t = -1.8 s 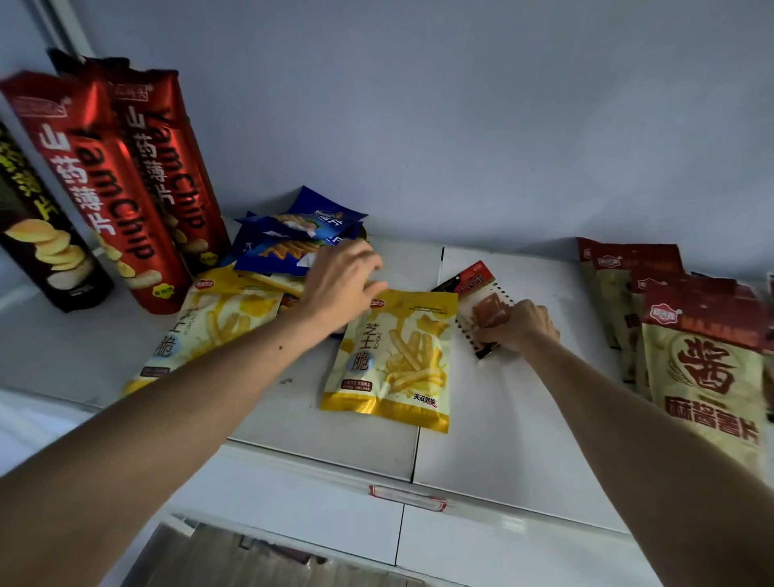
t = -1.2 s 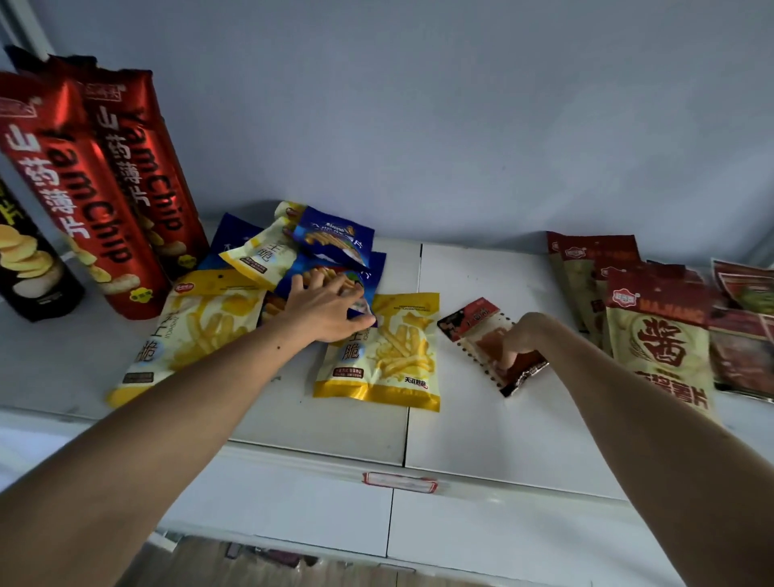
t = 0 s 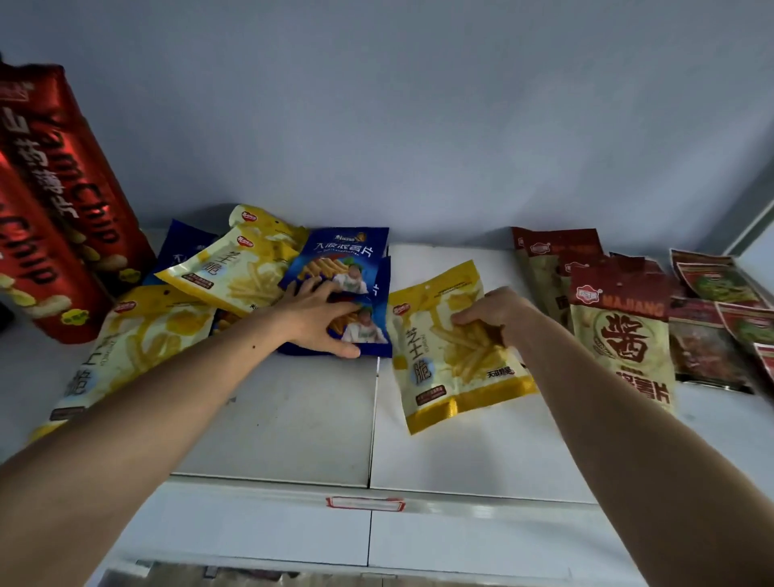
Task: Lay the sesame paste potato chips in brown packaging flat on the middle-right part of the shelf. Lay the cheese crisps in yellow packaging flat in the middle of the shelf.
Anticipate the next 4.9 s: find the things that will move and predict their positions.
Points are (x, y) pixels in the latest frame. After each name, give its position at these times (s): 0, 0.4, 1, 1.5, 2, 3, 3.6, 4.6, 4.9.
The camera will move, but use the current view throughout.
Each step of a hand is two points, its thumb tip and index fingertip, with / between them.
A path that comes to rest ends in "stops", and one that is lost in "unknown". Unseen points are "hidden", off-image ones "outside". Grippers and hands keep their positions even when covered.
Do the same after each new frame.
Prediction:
yellow cheese crisps bag: (457, 345) (473, 324) (478, 287) (461, 281) (456, 283) (476, 276) stops
yellow cheese crisps bag: (232, 270) (232, 270) (232, 270) (248, 284) (256, 278) (225, 257) (228, 167) (280, 177) (353, 226)
yellow cheese crisps bag: (269, 228) (269, 228) (269, 228) (272, 240) (267, 226) (251, 197) (314, 120) (361, 179) (426, 235)
blue wavy potato chips bag: (339, 261) (379, 266) (377, 258) stops
blue wavy potato chips bag: (345, 317) (369, 328) (382, 308) stops
blue wavy potato chips bag: hidden (253, 328) (253, 328) (253, 328) (253, 328) (253, 328) (276, 254) (336, 329) (349, 340)
left hand: (357, 353)/(359, 302) (383, 305)/(363, 273) (389, 297)/(367, 264) (270, 277)/(232, 229) (278, 274)/(213, 245) (228, 242)/(208, 242) (221, 165)/(195, 167) (281, 200)/(291, 202) (346, 247)/(356, 249)
right hand: (446, 324)/(467, 314) (459, 300)/(481, 288) (490, 268)/(504, 264) (475, 266)/(497, 257) (447, 249)/(472, 236) (295, 272)/(306, 276) (293, 230)/(324, 217) (409, 263)/(405, 290) (421, 260)/(420, 277)

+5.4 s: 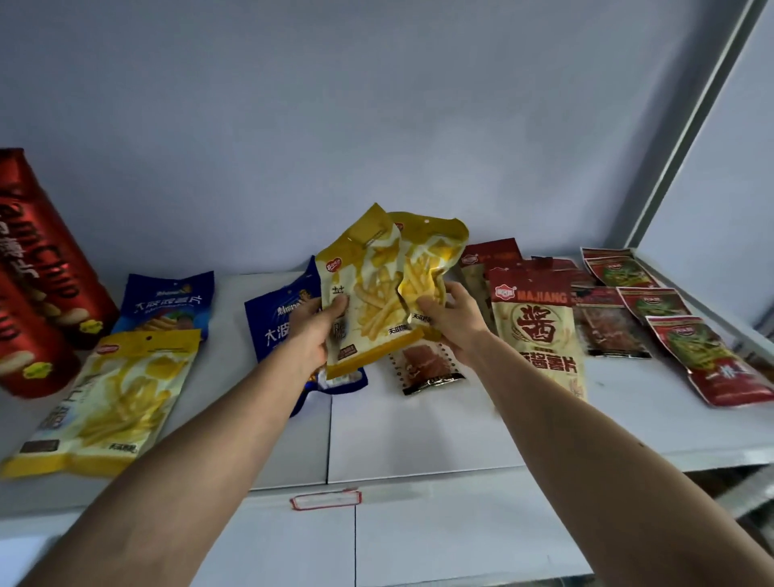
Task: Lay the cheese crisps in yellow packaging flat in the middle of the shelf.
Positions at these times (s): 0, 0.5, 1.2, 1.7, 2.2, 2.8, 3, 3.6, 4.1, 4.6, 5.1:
small red and clear snack packet: (423, 363) (423, 363) (429, 388) (438, 399) (483, 312) (438, 338) (444, 333) (478, 297) (645, 316) (613, 346) (617, 344)
yellow cheese crisps bag: (365, 294) (371, 328) (354, 327) (367, 336) (376, 339) (401, 366) (405, 358) (418, 360) (416, 352) stops
yellow cheese crisps bag: (426, 266) (419, 285) (399, 325) (409, 336) (399, 314) (388, 287) stops
left hand: (350, 299)/(347, 300) (362, 332)/(357, 327) (341, 328)/(327, 325) (351, 332)/(330, 327) (362, 334)/(338, 329) (394, 360)/(372, 345) (403, 347)/(382, 336) (424, 326)/(404, 303) (568, 325)/(548, 289) (580, 333)/(561, 293) (420, 322)/(396, 291)
right hand: (418, 302)/(426, 287) (436, 313)/(426, 311) (439, 343)/(445, 373) (436, 422)/(469, 389) (474, 324)/(475, 329) (440, 347)/(452, 352) (448, 342)/(470, 342) (477, 316)/(499, 318) (654, 326)/(691, 313) (638, 336)/(653, 326) (476, 284)/(486, 272)

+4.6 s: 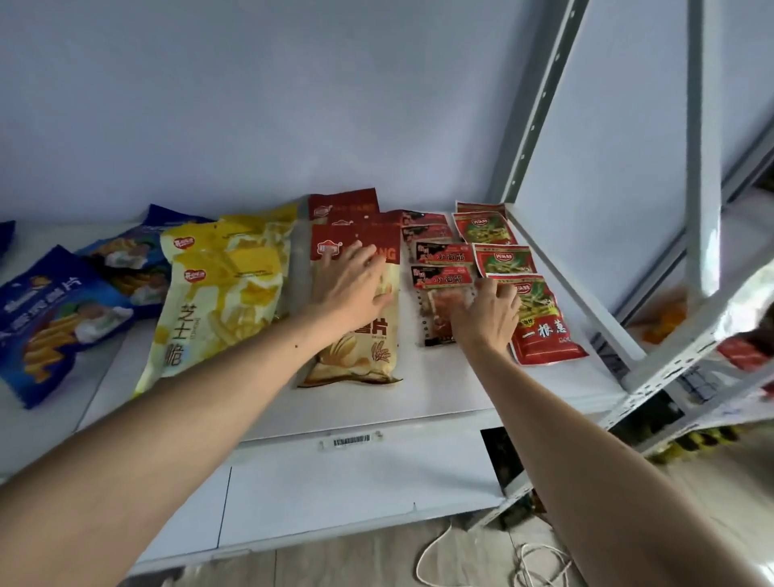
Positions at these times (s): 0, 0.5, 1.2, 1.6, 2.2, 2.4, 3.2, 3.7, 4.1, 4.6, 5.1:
small red and clear snack packet: (444, 305) (462, 299) stops
yellow cheese crisps bag: outside outside outside outside outside outside outside outside outside (188, 331) (225, 358)
blue wavy potato chips bag: outside outside outside outside outside outside (74, 261) (39, 338) (47, 348) (35, 335) (35, 335)
left hand: (395, 292)/(384, 249) (187, 280)/(165, 244) outside outside outside outside outside outside outside (150, 354)/(130, 326) (185, 339)/(166, 337)
right hand: (462, 294)/(481, 284) (256, 236)/(277, 222) outside outside outside outside (97, 267)/(104, 262) outside/(35, 312) (50, 341)/(76, 312) (150, 334)/(233, 318) (207, 341)/(262, 330)

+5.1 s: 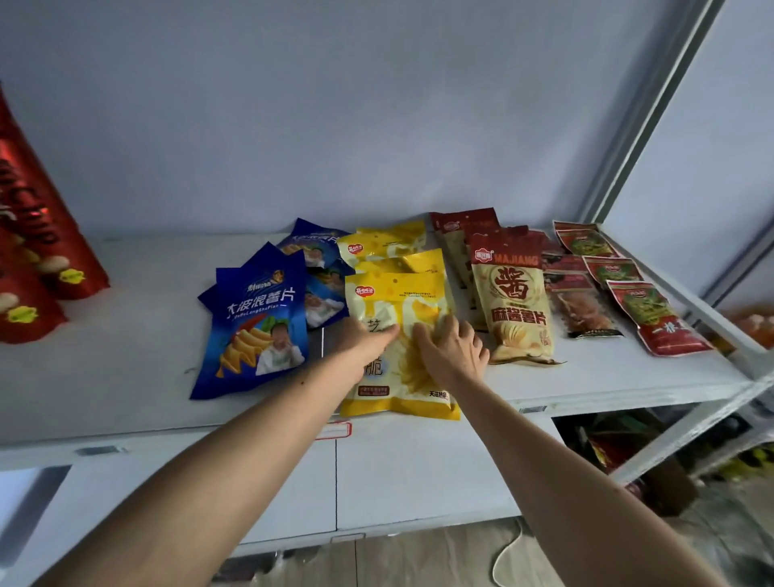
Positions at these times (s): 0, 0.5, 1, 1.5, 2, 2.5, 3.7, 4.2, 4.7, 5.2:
yellow cheese crisps bag: (397, 232) (397, 232) (397, 232) (391, 230) (390, 216) (386, 214) (377, 208) stops
yellow cheese crisps bag: (377, 248) (377, 248) (377, 248) (391, 240) (393, 236) (391, 234) (393, 226) stops
yellow cheese crisps bag: (400, 344) (399, 339) (402, 346) (402, 346) (402, 346) (402, 346) (407, 345) (421, 335) (441, 329) (441, 329)
blue wavy potato chips bag: (311, 244) (311, 244) (311, 244) (311, 244) (311, 244) (311, 244) (311, 244) (311, 244) (297, 241) (292, 245)
left hand: (400, 321)/(363, 323) (404, 305)/(371, 314) (363, 237)/(341, 249) (367, 244)/(356, 245) (366, 235)/(366, 233) (367, 225)/(355, 223) (401, 345)/(394, 287) (390, 307)/(383, 249) (275, 245)/(250, 246) (282, 259)/(267, 254)
right hand: (418, 324)/(446, 318) (421, 292)/(450, 292) (428, 225)/(440, 236) (405, 244)/(414, 248) (412, 239)/(422, 236) (415, 211)/(434, 220) (430, 285)/(434, 287) (427, 239)/(437, 223) (301, 239)/(324, 241) (319, 234)/(337, 230)

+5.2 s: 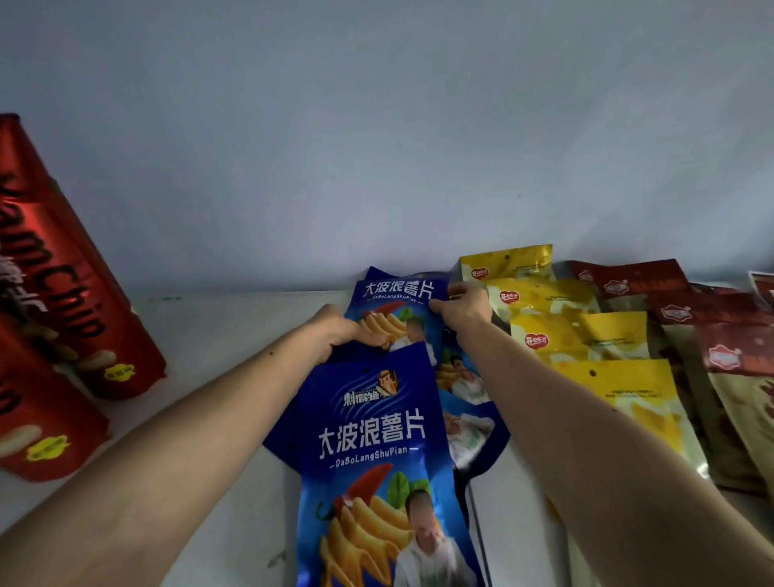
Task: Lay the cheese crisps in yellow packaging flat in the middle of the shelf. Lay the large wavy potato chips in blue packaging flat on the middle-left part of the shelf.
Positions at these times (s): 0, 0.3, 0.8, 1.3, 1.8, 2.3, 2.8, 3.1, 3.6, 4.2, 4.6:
blue wavy potato chips bag: (394, 315) (421, 289) (480, 224) (435, 228) (411, 257) stops
blue wavy potato chips bag: (453, 373) (453, 373) (419, 344) (417, 339) (419, 346) (418, 336) (417, 295) stops
blue wavy potato chips bag: (460, 436) (460, 436) (460, 436) (460, 436) (460, 436) (460, 436) (389, 411) (417, 368) (428, 347) (427, 337) (418, 326)
blue wavy potato chips bag: (377, 478) (377, 478) (377, 478) (377, 478) (377, 478) (377, 478) (359, 525) (371, 513) (409, 471) (413, 441) (412, 444)
left hand: (389, 343)/(364, 331) (399, 324)/(359, 325) (364, 309)/(368, 309) (363, 298)/(371, 296) (373, 296)/(360, 296) (360, 310)/(334, 308) (370, 436)/(330, 397) (380, 386)/(370, 392) (428, 349)/(411, 350) (401, 413)/(370, 401) (420, 357)/(373, 332)
right hand: (429, 299)/(449, 291) (451, 257)/(461, 254) (519, 208)/(524, 209) (474, 235)/(480, 238) (424, 295)/(449, 289) (420, 316)/(457, 290) (431, 402)/(444, 398) (484, 389)/(485, 390) (428, 477)/(470, 402) (439, 476)/(495, 409) (502, 429)/(529, 388)

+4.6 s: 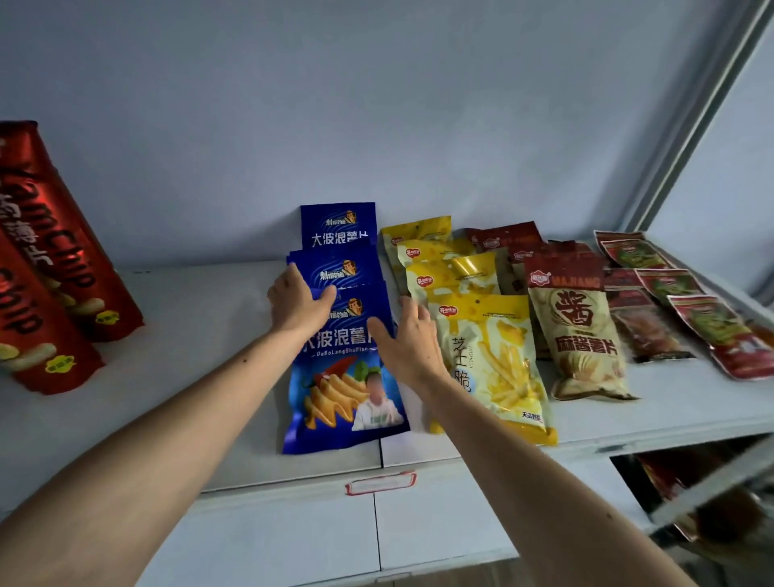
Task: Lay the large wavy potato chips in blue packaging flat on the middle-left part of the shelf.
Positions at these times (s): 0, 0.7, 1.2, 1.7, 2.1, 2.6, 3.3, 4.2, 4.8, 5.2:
blue wavy potato chips bag: (343, 368) (275, 358) stops
brown sesame paste chips bag: (502, 234) (502, 234) (502, 234) (505, 221) (506, 210) (512, 205) (514, 215) stops
left hand: (330, 284)/(299, 272) (521, 239)/(498, 247) (499, 210)/(474, 230) (481, 214)/(487, 222) (492, 223)/(484, 200) (495, 226)/(493, 196) (564, 272)/(556, 244) (526, 347)/(498, 310) (670, 306)/(644, 263) (680, 343)/(624, 294)
right hand: (375, 316)/(399, 297) (580, 277)/(606, 270) (546, 214)/(539, 240) (541, 205)/(525, 231) (556, 211)/(557, 221) (551, 254)/(554, 248) (588, 293)/(604, 274) (590, 398)/(575, 325) (676, 303)/(672, 290) (641, 273)/(631, 262)

